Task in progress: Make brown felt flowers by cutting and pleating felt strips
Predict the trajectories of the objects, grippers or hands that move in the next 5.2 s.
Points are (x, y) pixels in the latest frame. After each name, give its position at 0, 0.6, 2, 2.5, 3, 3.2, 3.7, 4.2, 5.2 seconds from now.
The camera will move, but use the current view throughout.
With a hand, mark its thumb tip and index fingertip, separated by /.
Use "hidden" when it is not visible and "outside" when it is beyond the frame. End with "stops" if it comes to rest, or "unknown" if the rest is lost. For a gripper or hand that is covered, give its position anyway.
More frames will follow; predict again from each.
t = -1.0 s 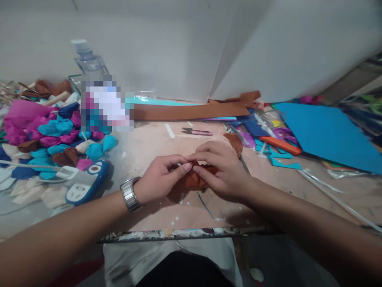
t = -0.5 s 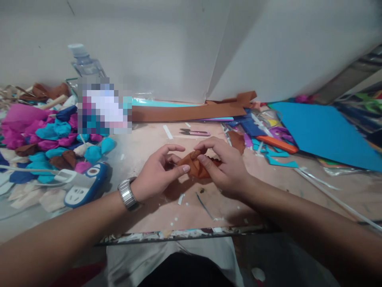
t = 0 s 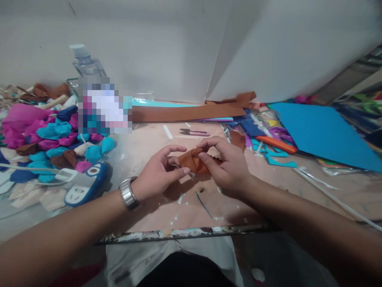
pleated brown felt strip: (195, 162) (193, 162) (205, 169) (203, 170) (182, 171) (190, 168) stops
left hand: (193, 169)/(187, 151) (189, 172)/(188, 154) (185, 163)/(185, 153) (185, 162)/(184, 154) (183, 159)/(185, 154) (182, 156)/(182, 152) (187, 162)/(184, 156) (188, 165)/(190, 160) (188, 169)/(191, 152)

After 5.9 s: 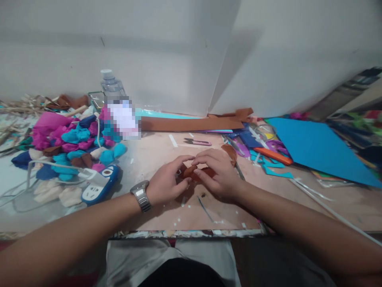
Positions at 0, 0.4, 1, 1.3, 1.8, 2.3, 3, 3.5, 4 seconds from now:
pleated brown felt strip: (195, 173) (193, 172) (194, 175) (195, 176) (195, 178) (196, 181) stops
left hand: (189, 181)/(195, 159) (187, 182)/(193, 162) (191, 172)/(192, 158) (192, 171)/(192, 158) (191, 166)/(191, 165) (192, 170)/(192, 166) (191, 170)/(195, 167) (190, 171)/(194, 166) (189, 166)/(190, 166)

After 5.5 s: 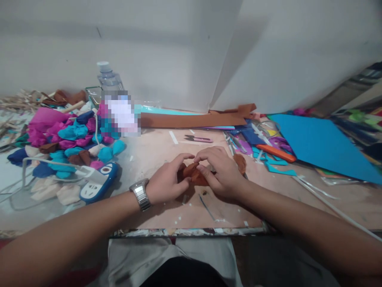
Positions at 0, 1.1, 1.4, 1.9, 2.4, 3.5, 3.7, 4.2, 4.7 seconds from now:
pleated brown felt strip: (195, 174) (195, 180) (196, 181) (194, 179) (195, 181) (198, 183) (195, 183) (196, 179) (193, 172)
left hand: (187, 181)/(194, 158) (194, 171)/(195, 159) (192, 167)/(192, 154) (190, 165)/(193, 165) (193, 168)/(195, 167) (192, 168)/(196, 163) (190, 167)/(194, 158) (193, 171)/(199, 158) (196, 175)/(200, 156)
right hand: (199, 166)/(196, 165) (197, 169)/(191, 167) (195, 171)/(191, 165) (195, 172)/(197, 172) (196, 170)/(199, 172) (192, 173)/(199, 171) (192, 173)/(197, 171) stops

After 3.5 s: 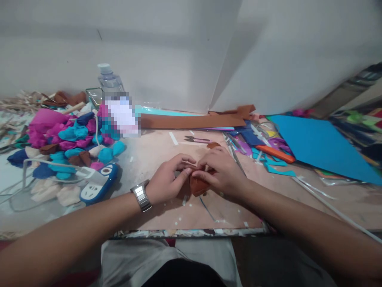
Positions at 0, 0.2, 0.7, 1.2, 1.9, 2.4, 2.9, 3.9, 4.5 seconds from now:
pleated brown felt strip: (198, 183) (195, 183) (196, 180) (193, 173) (193, 173) (192, 172) (195, 178) stops
left hand: (192, 169)/(196, 164) (191, 168)/(194, 159) (193, 172)/(199, 159) (196, 176)/(200, 157) (193, 183)/(197, 170) (196, 178)/(198, 162) (193, 168)/(196, 162) stops

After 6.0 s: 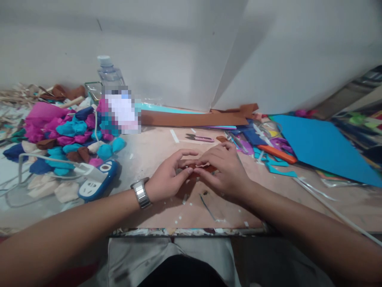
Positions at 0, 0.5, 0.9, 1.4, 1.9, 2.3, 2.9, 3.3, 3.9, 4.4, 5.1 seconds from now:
left hand: (196, 168)/(199, 155) (197, 171)/(207, 157) (197, 171)/(208, 154) (197, 178)/(206, 155) (197, 184)/(204, 166) (196, 181)/(202, 159) (200, 173)/(203, 160) (196, 165)/(196, 159) (198, 169)/(197, 165) (194, 166)/(196, 164) (193, 169)/(195, 166)
right hand: (195, 169)/(199, 167) (194, 171)/(201, 170) (194, 172)/(197, 168) (194, 176)/(193, 173) (201, 172)/(203, 165) (199, 173)/(203, 164) (197, 181)/(200, 170) (199, 172)/(204, 170) (199, 167)/(205, 169) (199, 167)/(202, 168) (200, 168)/(201, 169)

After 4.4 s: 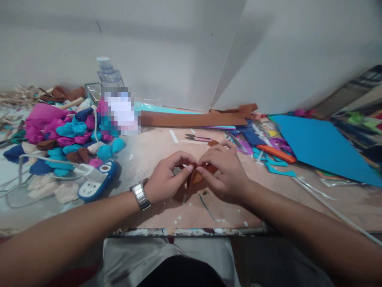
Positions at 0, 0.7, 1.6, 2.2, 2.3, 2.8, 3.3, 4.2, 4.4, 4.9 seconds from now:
left hand: (193, 167)/(195, 164) (192, 169)/(194, 166) (196, 171)/(200, 159) (195, 170)/(202, 158) (196, 173)/(203, 158) (194, 171)/(202, 155) (194, 174)/(204, 155) (193, 172)/(203, 150) (194, 172)/(203, 149) (196, 181)/(198, 152)
right hand: (198, 167)/(201, 168) (199, 168)/(200, 170) (197, 168)/(199, 167) (199, 168)/(199, 167) (199, 168)/(199, 168) (197, 168)/(198, 165) (196, 170)/(197, 167) (197, 172)/(190, 167) (196, 174)/(188, 168) (200, 169)/(196, 165)

